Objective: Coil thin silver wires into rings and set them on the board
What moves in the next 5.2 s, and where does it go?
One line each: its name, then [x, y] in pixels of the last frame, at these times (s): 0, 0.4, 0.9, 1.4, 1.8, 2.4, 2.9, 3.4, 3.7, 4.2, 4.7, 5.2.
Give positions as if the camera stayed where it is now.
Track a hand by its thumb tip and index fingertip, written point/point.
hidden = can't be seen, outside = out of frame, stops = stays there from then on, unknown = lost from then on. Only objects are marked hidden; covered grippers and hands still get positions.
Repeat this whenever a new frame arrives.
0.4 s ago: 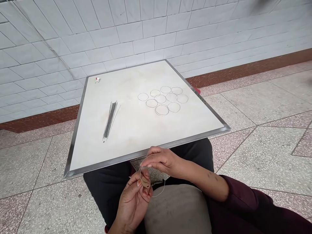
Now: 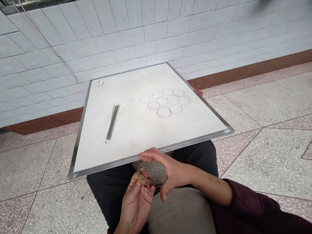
thin silver wire ring: [152, 177] [152, 179] [154, 177] [152, 172] [153, 170] [153, 169] [153, 171] [154, 168] [154, 171] [155, 169] stops
left hand: [142, 181]/[139, 180] [141, 181]/[138, 186] [143, 180]/[142, 183] [142, 177]/[139, 176] [144, 175]/[140, 177] [144, 175]/[141, 176] [144, 175]/[144, 174] [143, 176]/[142, 173] [145, 176]/[144, 172] [146, 175]/[147, 173] stops
right hand: [160, 209]/[140, 156] [162, 216]/[141, 161] [163, 211]/[142, 161] [167, 210]/[147, 145] [161, 205]/[149, 147] [162, 206]/[151, 142] [158, 201]/[148, 147] [159, 201]/[150, 147] [160, 205]/[151, 148] [159, 202]/[151, 147] [163, 205]/[153, 146] [159, 200]/[152, 145]

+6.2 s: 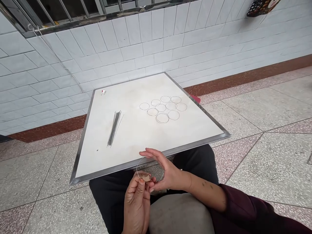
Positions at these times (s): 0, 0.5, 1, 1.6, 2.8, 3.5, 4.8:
thin silver wire ring: [150, 171] [149, 172] [154, 181] [158, 183] [150, 179] [150, 177] [149, 172]
left hand: [144, 179]/[147, 177] [141, 178]/[145, 178] [148, 184]/[151, 187] [148, 182]/[150, 181] [142, 179]/[143, 180] [141, 176]/[141, 178] [140, 171]/[141, 171]
right hand: [149, 197]/[146, 150] [154, 166]/[146, 150] [148, 177]/[144, 181] [147, 172]/[145, 181] [149, 198]/[134, 175] [152, 196]/[135, 161] [150, 188]/[136, 154]

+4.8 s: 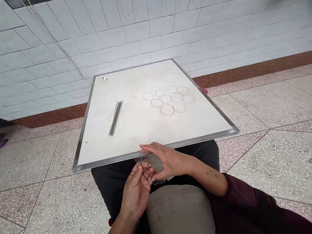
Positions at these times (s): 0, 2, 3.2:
thin silver wire ring: [152, 166] [161, 161] [158, 155]
left hand: [143, 164]/[144, 163] [156, 150]/[156, 156] [146, 149]/[151, 153]
right hand: [153, 181]/[140, 146] [156, 154]/[154, 153] [160, 144]/[158, 145]

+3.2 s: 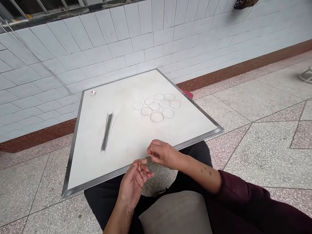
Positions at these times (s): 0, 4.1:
thin silver wire ring: [150, 168] [166, 115]
right hand: [152, 155]/[150, 157] [117, 138]/[119, 138]

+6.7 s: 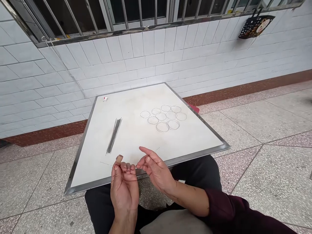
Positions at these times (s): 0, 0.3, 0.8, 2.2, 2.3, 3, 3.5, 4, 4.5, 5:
thin silver wire: [135, 166] [138, 170] [146, 190] [149, 202] [149, 203] [153, 197] [158, 203] [158, 202] [155, 195] [159, 197]
left hand: [118, 164]/[119, 157] [126, 165]/[129, 159] [134, 174]/[143, 174] [135, 184]/[148, 199] [138, 186]/[147, 198] [149, 193]/[154, 201] [150, 195]/[158, 205] [151, 191]/[157, 198] [149, 189]/[151, 194] [150, 192]/[154, 195]
right hand: [148, 157]/[141, 149] [150, 156]/[143, 146] [152, 167]/[142, 151] [152, 193]/[137, 184] [153, 194]/[136, 184] [148, 180]/[144, 182] [151, 187]/[146, 193] [152, 186]/[147, 191] [148, 180]/[145, 180] [150, 182]/[146, 184]

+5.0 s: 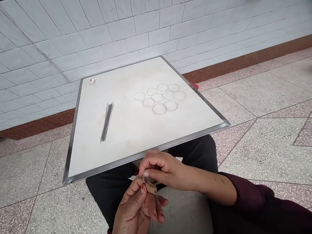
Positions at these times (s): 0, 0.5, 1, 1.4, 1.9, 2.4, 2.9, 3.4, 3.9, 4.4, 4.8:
thin silver wire: [155, 190] [157, 189] [157, 187] [152, 176] [144, 173] [148, 176] [145, 175] [142, 172] [138, 165] [128, 159] [130, 158]
left hand: [145, 185]/[150, 188] [145, 184]/[153, 187] [143, 186]/[147, 192] [143, 175]/[144, 176] [135, 170]/[133, 169] [139, 173]/[138, 171] [136, 174]/[131, 173] [134, 174]/[131, 173] [132, 172]/[127, 174] [123, 168]/[118, 164] [126, 168]/[123, 166]
right hand: [144, 175]/[140, 178] [144, 177]/[143, 179] [150, 170]/[144, 174] [144, 162]/[140, 164] [135, 159]/[133, 162] [135, 165]/[133, 169] [138, 160]/[138, 163] [138, 158]/[139, 160] [139, 150]/[141, 157] [137, 166]/[136, 162] [139, 159]/[137, 158]

